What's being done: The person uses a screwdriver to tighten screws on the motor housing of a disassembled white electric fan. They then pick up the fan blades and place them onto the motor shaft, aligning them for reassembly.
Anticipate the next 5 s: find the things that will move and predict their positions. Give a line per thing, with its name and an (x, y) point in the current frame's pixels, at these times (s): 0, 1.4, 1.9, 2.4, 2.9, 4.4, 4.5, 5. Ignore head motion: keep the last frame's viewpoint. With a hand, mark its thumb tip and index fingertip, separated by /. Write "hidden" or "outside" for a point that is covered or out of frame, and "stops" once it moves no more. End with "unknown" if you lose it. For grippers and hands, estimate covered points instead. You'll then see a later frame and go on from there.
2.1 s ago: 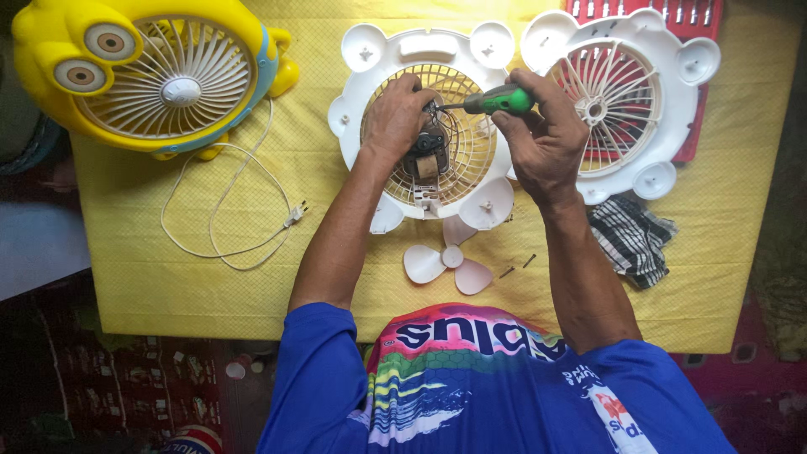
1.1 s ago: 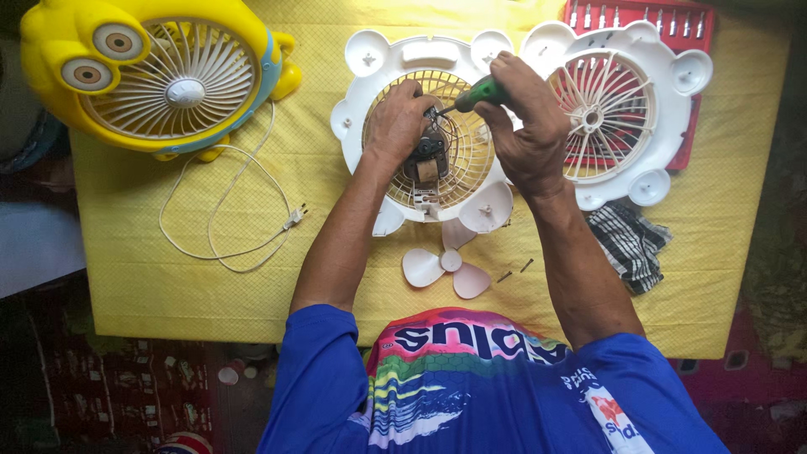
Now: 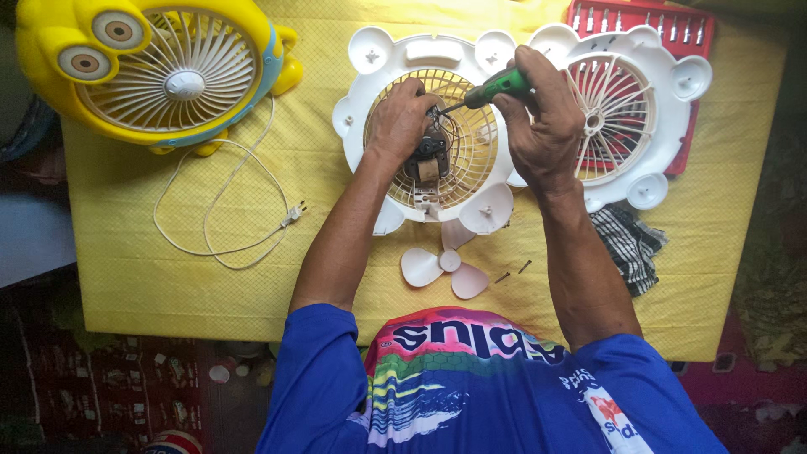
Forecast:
green and black screwdriver: (484, 93) (470, 88) (465, 84) (467, 83) (464, 83) (466, 78) (466, 76) (463, 87)
left hand: (429, 124)/(439, 106) (432, 123)/(442, 104) (429, 118)/(440, 105) (430, 118)/(441, 103) (429, 115)/(438, 104) stops
right hand: (493, 96)/(519, 52) (469, 94)/(481, 34) (461, 88)/(468, 41) (470, 92)/(496, 28) (441, 87)/(478, 66) (442, 86)/(482, 56) (449, 79)/(481, 35) (464, 90)/(469, 41)

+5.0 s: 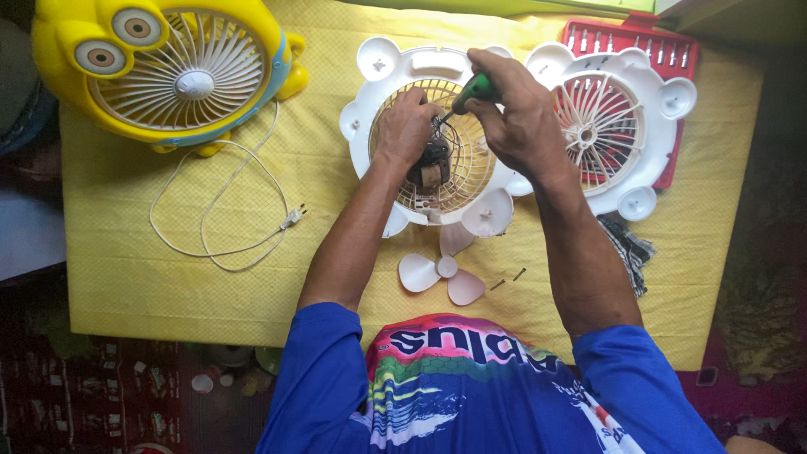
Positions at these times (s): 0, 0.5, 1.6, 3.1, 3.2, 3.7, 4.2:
green and black screwdriver: (467, 97) (487, 101) (463, 105) (462, 98) stops
left hand: (427, 120)/(440, 116) (416, 122)/(421, 107) (416, 120)/(415, 102) stops
right hand: (466, 99)/(473, 54) (484, 104)/(508, 63) (463, 109)/(482, 73) (460, 101)/(476, 67) (460, 102)/(476, 68) (453, 102)/(469, 67) (454, 104)/(471, 69)

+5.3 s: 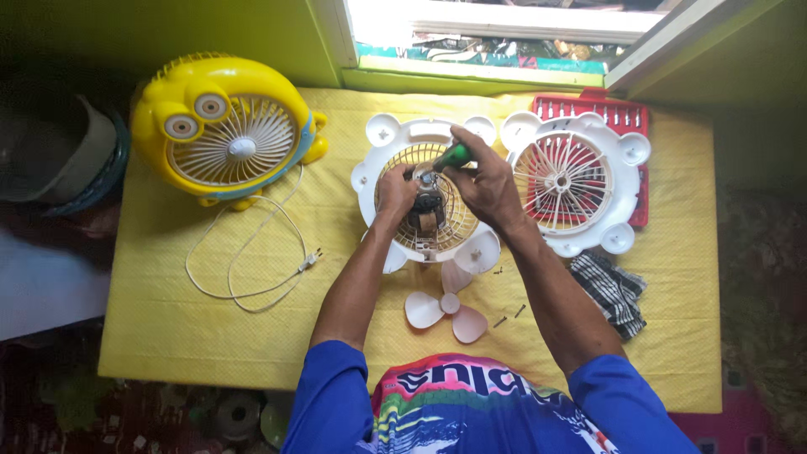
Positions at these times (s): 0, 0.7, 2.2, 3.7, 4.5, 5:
right hand: (443, 168)/(450, 129) (446, 174)/(450, 137) (458, 178)/(467, 145) (454, 174)/(465, 139) (453, 172)/(462, 137) (450, 173)/(458, 136)

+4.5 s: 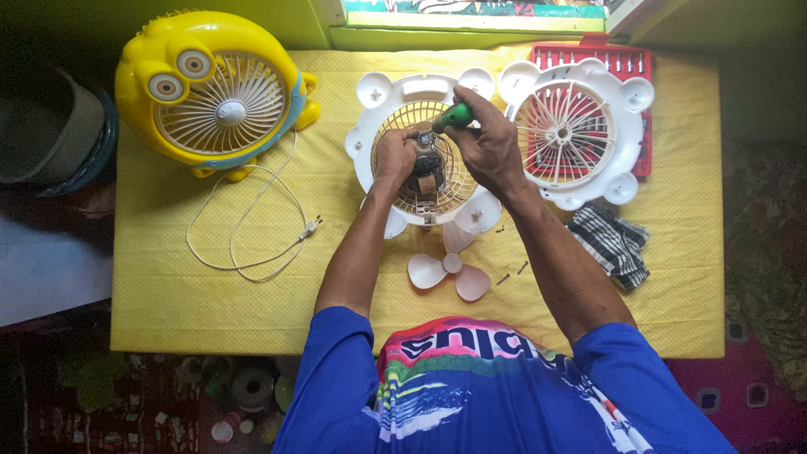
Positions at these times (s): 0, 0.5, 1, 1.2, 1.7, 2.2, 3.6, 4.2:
green and black screwdriver: (443, 122) (441, 122) (439, 125) (439, 124) (442, 121) (441, 124) (439, 113) (445, 106)
left hand: (415, 145)/(421, 136) (414, 145)/(418, 135) (419, 140)/(420, 133) (418, 139)/(419, 133) (413, 142)/(418, 132) (414, 143)/(418, 133) (418, 135)/(417, 122) (416, 124)/(417, 117)
right hand: (447, 129)/(455, 90) (444, 130)/(451, 89) (439, 130)/(443, 95) (441, 131)/(446, 95) (444, 129)/(450, 91) (444, 130)/(451, 91) (438, 121)/(445, 69) (441, 111)/(452, 62)

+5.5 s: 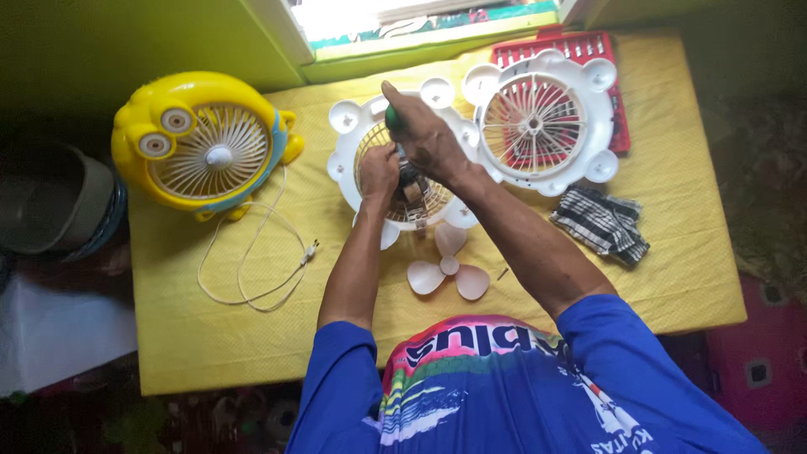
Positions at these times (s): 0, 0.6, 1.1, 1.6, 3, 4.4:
green and black screwdriver: (393, 124) (397, 116) (453, 128) (509, 194) (542, 234) (510, 257)
left hand: (398, 153)/(396, 145) (401, 151)/(398, 144) (403, 156)/(402, 141) (429, 218)/(426, 205) (435, 249)/(431, 239) (449, 252)/(448, 239)
right hand: (390, 128)/(387, 85) (390, 124)/(391, 94) (460, 124)/(477, 97) (536, 178)/(553, 157) (570, 210)/(584, 194) (499, 226)/(508, 198)

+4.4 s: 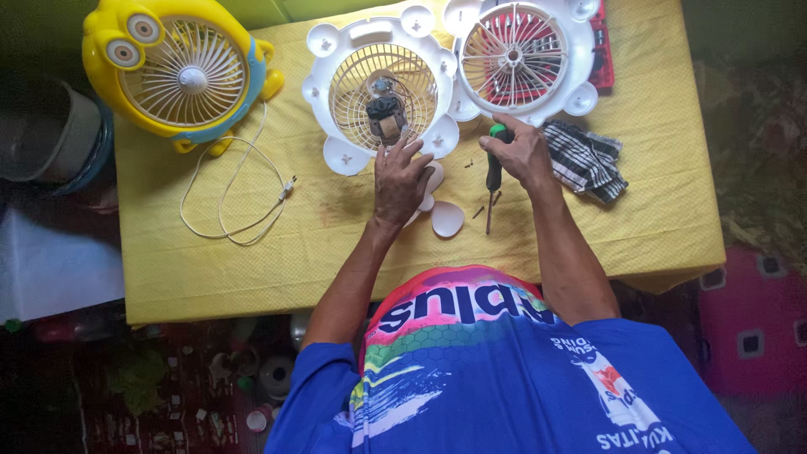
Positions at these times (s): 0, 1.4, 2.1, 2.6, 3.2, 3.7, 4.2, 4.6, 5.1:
green and black screwdriver: (494, 177) (481, 189) (489, 191) stops
left hand: (433, 173)/(432, 158) (431, 169)/(429, 158) (429, 164)/(426, 156) (432, 166)/(429, 150) (429, 163)/(425, 149) (434, 162)/(431, 144) (436, 164)/(433, 147) (428, 168)/(424, 152) (411, 199)/(406, 191)
right hand: (484, 143)/(495, 117) (485, 151)/(494, 139) (495, 133)/(493, 132) (494, 132)/(492, 130) (500, 130)/(497, 129) (500, 123)/(494, 125) (506, 121)/(496, 125) (511, 123)/(503, 126) (479, 167)/(482, 164)

